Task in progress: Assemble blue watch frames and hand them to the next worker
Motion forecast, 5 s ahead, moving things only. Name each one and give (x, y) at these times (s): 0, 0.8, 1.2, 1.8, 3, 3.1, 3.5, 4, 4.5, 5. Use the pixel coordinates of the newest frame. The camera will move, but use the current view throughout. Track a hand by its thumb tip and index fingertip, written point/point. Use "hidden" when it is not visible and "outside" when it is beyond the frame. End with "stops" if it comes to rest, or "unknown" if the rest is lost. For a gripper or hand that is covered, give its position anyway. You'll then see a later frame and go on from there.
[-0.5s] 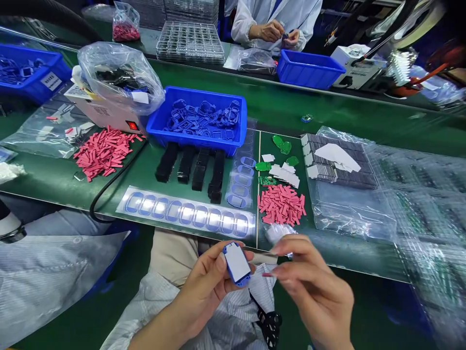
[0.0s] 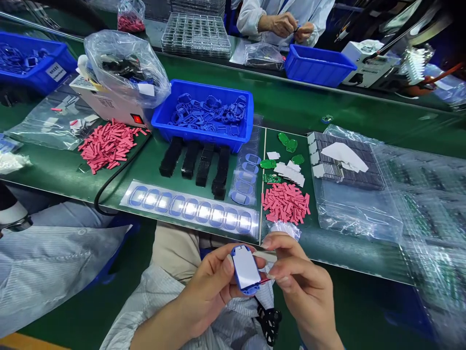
blue watch frame with screen and white backing: (245, 268) (247, 269) (249, 270) (245, 264) (241, 263) (244, 264) (236, 255) (196, 233) (222, 278) (235, 217)
pink rubber connector strip: (265, 281) (254, 288) (258, 287) (259, 273) hidden hidden hidden hidden hidden hidden
blue-rimmed clear watch cover: hidden hidden hidden hidden hidden hidden hidden hidden (238, 218) (249, 224)
left hand: (235, 256)/(251, 252) (237, 256)/(252, 249) (239, 261)/(252, 251) (234, 271)/(240, 243) (244, 257)/(254, 253) (242, 248)/(256, 256) (229, 245)/(241, 244) (193, 228)/(200, 221) (214, 266)/(223, 258) (233, 211)/(240, 204)
right hand: (279, 274)/(266, 278) (267, 294)/(251, 274) (264, 308)/(256, 276) (249, 284)/(260, 256) (240, 291)/(259, 246) (233, 280)/(251, 243) (236, 270)/(245, 236) (241, 261)/(230, 244) (245, 224)/(247, 210) (249, 235)/(249, 217)

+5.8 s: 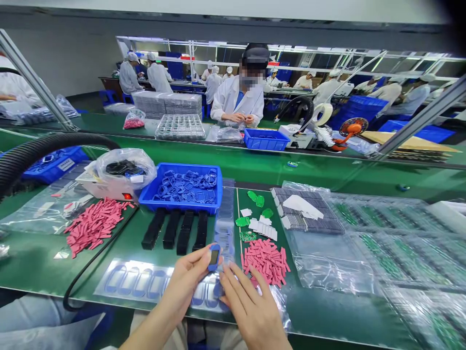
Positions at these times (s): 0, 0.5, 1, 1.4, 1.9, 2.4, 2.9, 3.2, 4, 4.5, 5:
blue watch frame with screen and white backing: (213, 258) (230, 236) outside outside outside outside outside outside (220, 318) (208, 308) (203, 315)
blue-rimmed clear watch cover: hidden hidden outside outside outside outside outside outside (270, 333) (240, 330) (207, 326)
left hand: (216, 252)/(219, 245) (235, 235)/(234, 228) outside/(108, 343) outside outside/(35, 348) outside outside outside/(85, 344) (211, 309)/(219, 301) (198, 303)/(212, 289) (202, 326)/(203, 302)
right hand: (225, 293)/(218, 277) (239, 340)/(233, 305) outside outside (50, 343)/outside outside outside outside (279, 333)/(258, 318) (239, 335)/(243, 296) (210, 339)/(212, 298)

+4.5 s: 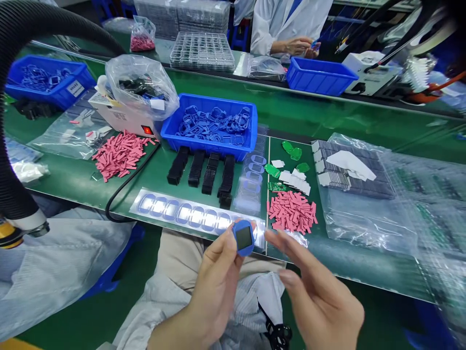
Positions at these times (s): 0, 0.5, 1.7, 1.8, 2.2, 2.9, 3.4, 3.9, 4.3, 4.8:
blue watch frame with screen and white backing: (243, 237) (241, 242) (254, 278) (256, 278) (246, 272) (254, 267) (253, 268) (256, 269) (257, 262) (256, 275)
blue-rimmed clear watch cover: (282, 260) (248, 252) hidden hidden hidden hidden hidden hidden hidden hidden
left hand: (233, 232)/(246, 223) (239, 250)/(242, 232) (242, 283)/(255, 272) (245, 284)/(256, 272) (259, 281)/(252, 274) (247, 269)/(254, 264) (248, 273)/(248, 267) (251, 273)/(248, 271) (255, 269)/(255, 262) (255, 285)/(250, 271)
right hand: (276, 263)/(286, 233) (246, 261)/(261, 229) (262, 273)/(253, 269) (264, 275)/(256, 272) (258, 279)/(250, 275) (250, 271)/(259, 259) (265, 268)/(259, 263) (264, 274)/(259, 268) (250, 266)/(262, 250) (257, 281)/(258, 273)

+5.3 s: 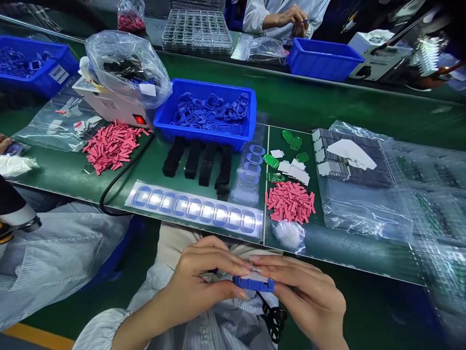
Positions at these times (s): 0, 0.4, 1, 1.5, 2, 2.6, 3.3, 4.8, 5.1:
blue watch frame with screen and white backing: (253, 281) (252, 264) (266, 277) (273, 271) (276, 272) (238, 273) (224, 246) (236, 255) (238, 258)
pink rubber connector strip: hidden (239, 267) (266, 293) (275, 287) (279, 288) (242, 288) (231, 261) hidden hidden
green circuit board: hidden hidden hidden hidden hidden (269, 157) (240, 226) (240, 257) (242, 260)
left hand: (253, 299)/(253, 275) (251, 286)/(251, 242) (251, 256)/(273, 251) (268, 260)/(279, 245) (269, 257)/(280, 264) (231, 261)/(247, 255) (212, 238)/(234, 226) (236, 269)/(237, 239) (245, 277)/(236, 241)
right hand: (265, 280)/(258, 277) (256, 288)/(264, 244) (272, 264)/(257, 253) (301, 265)/(294, 237) (260, 303)/(267, 246) (269, 156)/(274, 152) (267, 264)/(246, 245) (248, 269)/(242, 244) (251, 271)/(240, 247)

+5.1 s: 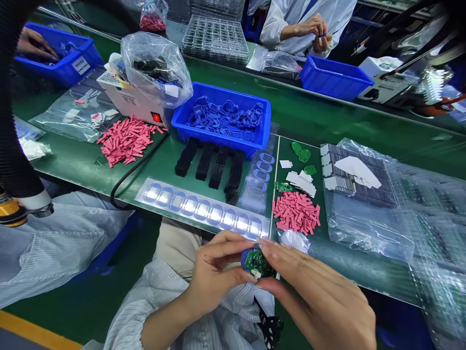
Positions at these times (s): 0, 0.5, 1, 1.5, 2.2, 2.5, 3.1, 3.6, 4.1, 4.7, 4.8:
blue watch frame with screen and white backing: (255, 262) (254, 255) (263, 265) (267, 267) (268, 272) (269, 278) (275, 277) (403, 36) (358, 26) stops
green circuit board: (258, 263) (258, 260) (266, 271) (268, 270) (268, 275) (269, 281) (275, 279) (405, 33) (360, 23) stops
left hand: (261, 280)/(253, 245) (255, 256)/(253, 244) (256, 269)/(268, 252) (271, 297)/(267, 247) (275, 299)/(273, 255) (276, 300)/(278, 259) (275, 297)/(284, 262) unknown
right hand: (267, 276)/(259, 251) (267, 277)/(267, 251) (274, 269)/(269, 255) (277, 259)/(273, 252) (279, 290)/(290, 258) (281, 290)/(288, 262) (292, 300)/(284, 259) (300, 137)/(302, 135) (294, 127)/(298, 122) (226, 199)/(238, 196) (226, 197)/(237, 194)

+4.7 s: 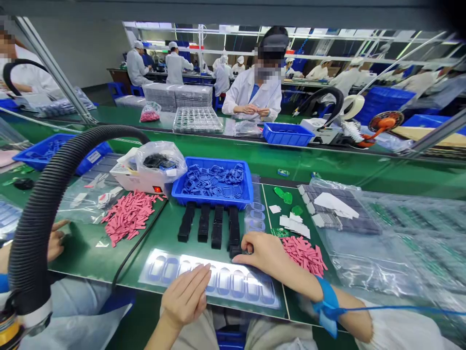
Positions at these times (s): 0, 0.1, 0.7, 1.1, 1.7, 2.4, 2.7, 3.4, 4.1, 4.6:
black LCD panel: (237, 252) (235, 251) (232, 247) (246, 278) outside outside (281, 336) (273, 330) outside outside
clear protective film: hidden hidden hidden hidden outside outside outside (312, 300) hidden hidden
left hand: (202, 295)/(210, 274) (203, 294)/(211, 274) (203, 290)/(212, 273) (217, 309)/(232, 298) outside outside (298, 349)/(287, 320) (287, 336)/(281, 317) outside outside
right hand: (233, 260)/(244, 254) (232, 257)/(242, 251) (232, 251)/(244, 254) (249, 284)/(257, 293) outside outside outside (313, 340)/(310, 309) outside outside

